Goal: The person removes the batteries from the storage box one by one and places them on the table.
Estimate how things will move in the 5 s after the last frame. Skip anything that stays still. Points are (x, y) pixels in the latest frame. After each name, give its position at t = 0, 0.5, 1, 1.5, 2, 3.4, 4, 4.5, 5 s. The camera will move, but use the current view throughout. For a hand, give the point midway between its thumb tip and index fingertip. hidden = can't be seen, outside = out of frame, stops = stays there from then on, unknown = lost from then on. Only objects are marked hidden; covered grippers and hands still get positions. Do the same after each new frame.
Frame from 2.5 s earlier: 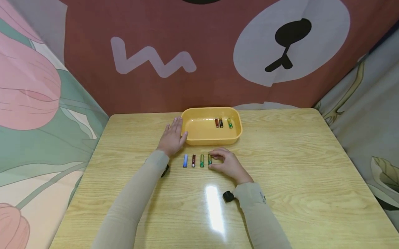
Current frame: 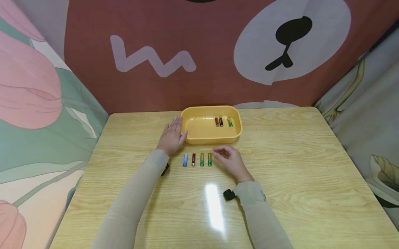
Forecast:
right hand: (215, 152) (222, 144) (227, 132) (225, 121) (221, 116) (220, 123) (220, 124) (216, 123) (214, 121)

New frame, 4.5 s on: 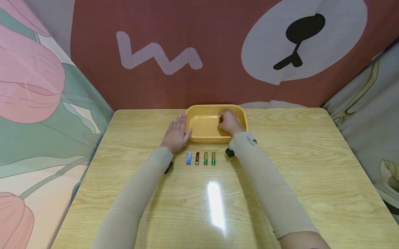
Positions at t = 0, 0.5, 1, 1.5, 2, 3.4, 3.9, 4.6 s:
red battery: (221, 120) (219, 119) (217, 119) (217, 118) (217, 119) (224, 129) (223, 136) (222, 148)
right hand: (221, 122) (219, 120) (217, 120) (217, 118) (218, 118) (224, 128) (224, 136) (223, 148)

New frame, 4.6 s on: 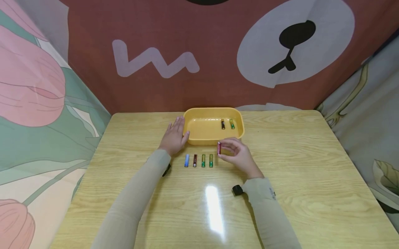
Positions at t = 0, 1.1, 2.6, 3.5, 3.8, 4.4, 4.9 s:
red battery: (219, 149) (220, 158) (219, 160) (218, 160) (214, 160) stops
right hand: (221, 149) (220, 157) (219, 161) (219, 161) (219, 161) (219, 160) (222, 154)

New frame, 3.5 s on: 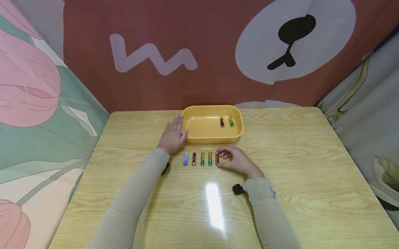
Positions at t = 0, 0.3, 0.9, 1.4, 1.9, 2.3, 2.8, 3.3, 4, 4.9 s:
right hand: (218, 159) (218, 159) (218, 159) (221, 153) (224, 143) (226, 132) (225, 120) (223, 116) (221, 117) (222, 119)

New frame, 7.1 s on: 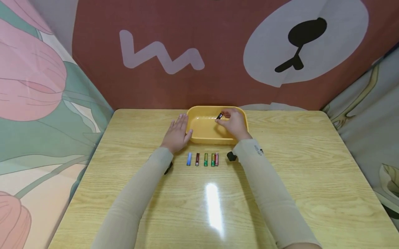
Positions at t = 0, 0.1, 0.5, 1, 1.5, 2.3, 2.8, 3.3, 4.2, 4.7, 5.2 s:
black and orange battery: (219, 116) (220, 115) (221, 115) (222, 118) (224, 122) (226, 136) (226, 144) (226, 150) (224, 158) stops
right hand: (220, 116) (220, 115) (222, 115) (223, 117) (225, 122) (227, 136) (227, 144) (226, 150) (224, 158) stops

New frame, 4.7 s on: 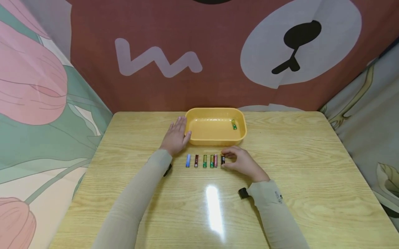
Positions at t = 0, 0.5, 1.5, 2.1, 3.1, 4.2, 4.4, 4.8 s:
right hand: (223, 160) (223, 161) (222, 161) (225, 157) (237, 137) (234, 121) stops

